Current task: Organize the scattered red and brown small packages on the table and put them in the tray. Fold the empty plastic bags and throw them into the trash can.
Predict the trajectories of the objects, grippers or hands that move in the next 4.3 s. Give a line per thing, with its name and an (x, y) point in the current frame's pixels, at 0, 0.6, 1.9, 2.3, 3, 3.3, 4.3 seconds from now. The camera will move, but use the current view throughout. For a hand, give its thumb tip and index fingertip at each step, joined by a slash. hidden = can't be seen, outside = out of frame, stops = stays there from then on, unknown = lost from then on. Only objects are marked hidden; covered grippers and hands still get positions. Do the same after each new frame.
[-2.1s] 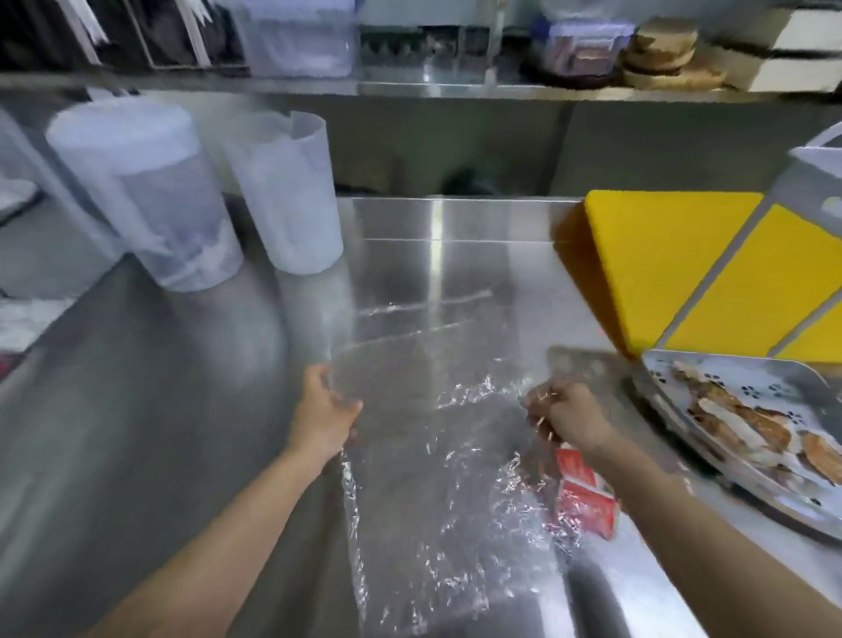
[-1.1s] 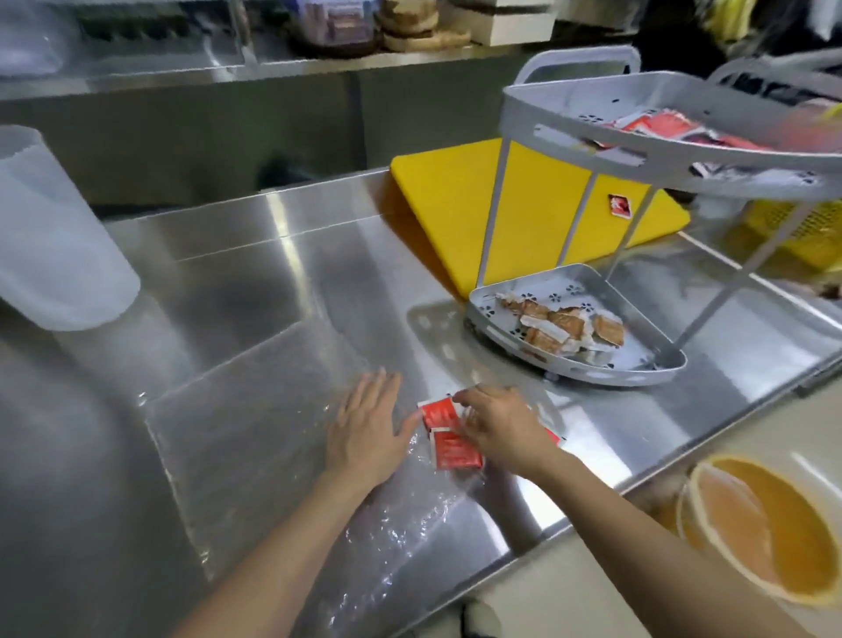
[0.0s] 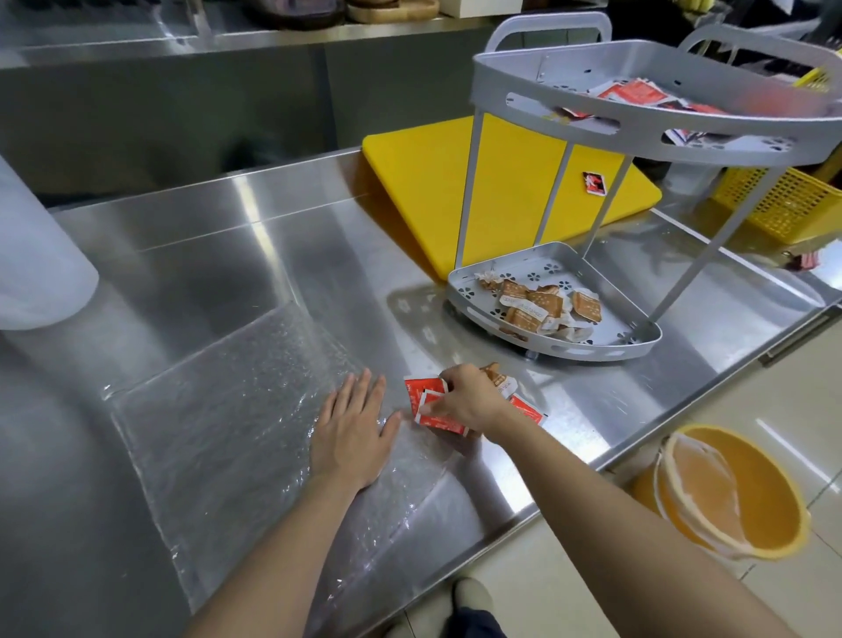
clear plastic bag: (270, 467) (270, 467) (270, 467) (270, 467) (270, 467) (270, 467) (242, 476)
bunch of small red packets: (434, 405) (520, 438) (632, 94) (632, 94) (632, 94) (632, 94) hidden
bunch of small brown packets: (499, 378) (499, 378) (499, 378) (466, 415) (491, 386) (498, 331) (532, 298)
left hand: (398, 411)/(378, 370) (401, 409)/(379, 374) (465, 404)/(449, 362) (445, 395)/(441, 397) (435, 397)/(442, 368) (435, 404)/(440, 386) (224, 437)/(178, 428)
right hand: (420, 408)/(432, 400) (507, 446)/(521, 408) (686, 72)/(688, 85) (469, 391)/(471, 383) (494, 397)/(506, 391) (488, 339)/(503, 339) (351, 387)/(382, 373)

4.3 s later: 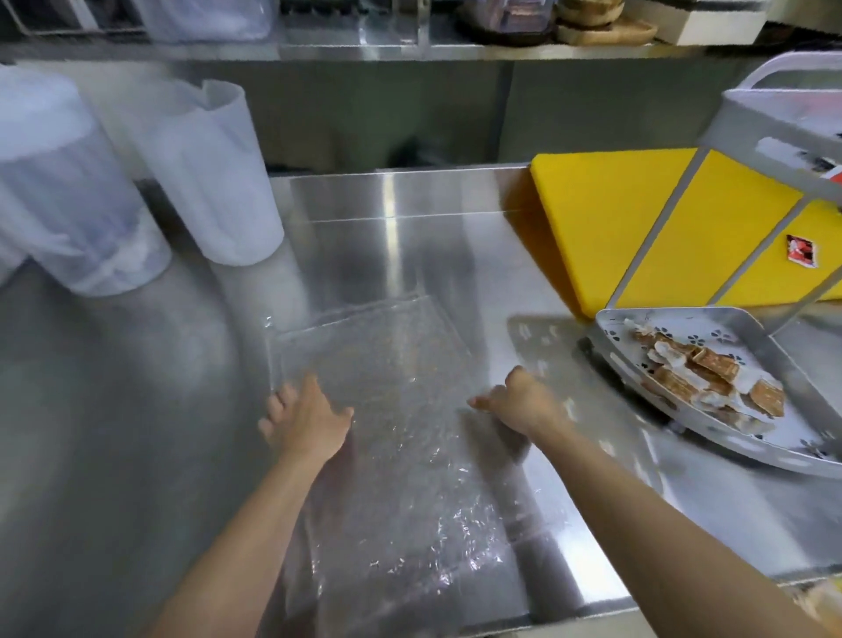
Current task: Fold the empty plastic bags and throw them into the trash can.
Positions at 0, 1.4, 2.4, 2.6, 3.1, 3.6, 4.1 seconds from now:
clear plastic bag: (401, 454) (410, 396) (392, 477) (401, 489) (358, 470) (334, 340) (398, 380)
left hand: (350, 403)/(315, 382) (337, 404)/(328, 383) (308, 399)/(315, 396) (301, 382)/(309, 381) (315, 357)/(307, 323) (174, 234)/(218, 228) (290, 318)/(377, 354)
right hand: (470, 395)/(502, 391) (505, 363)/(498, 361) (501, 381)/(500, 382) (530, 387)/(516, 392) (490, 349)/(472, 318) (437, 345)/(437, 328) (461, 356)/(462, 344)

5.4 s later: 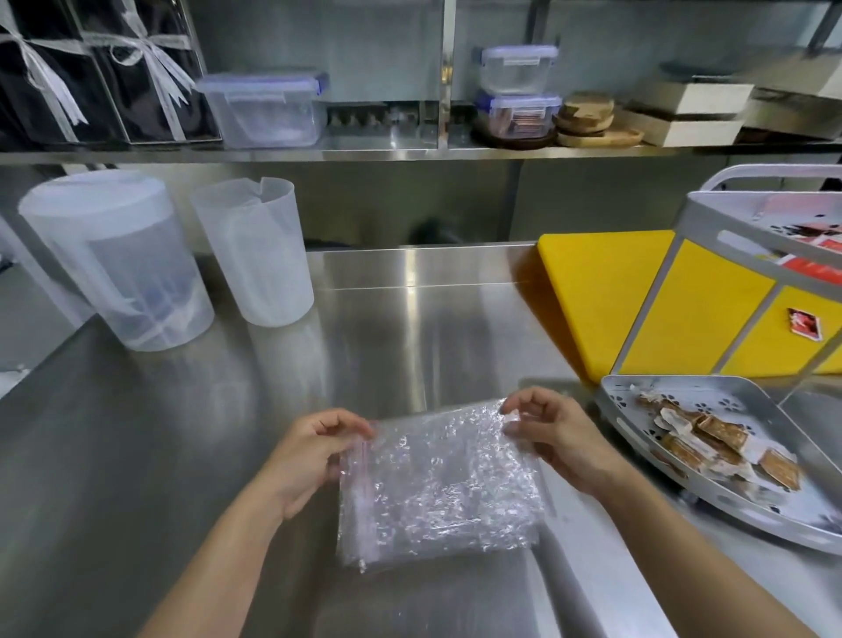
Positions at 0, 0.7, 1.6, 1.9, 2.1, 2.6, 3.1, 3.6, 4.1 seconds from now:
clear plastic bag: (441, 484) (452, 461) (486, 487) (544, 573) (606, 616) outside outside outside outside
left hand: (358, 441)/(374, 432) (438, 442)/(435, 418) (451, 482)/(448, 471) (477, 505)/(487, 496) (542, 531)/(559, 528) outside outside outside outside
right hand: (500, 433)/(501, 416) (473, 419)/(509, 369) (513, 495)/(504, 468) (589, 560)/(592, 555) (672, 615)/(664, 615) outside outside outside outside

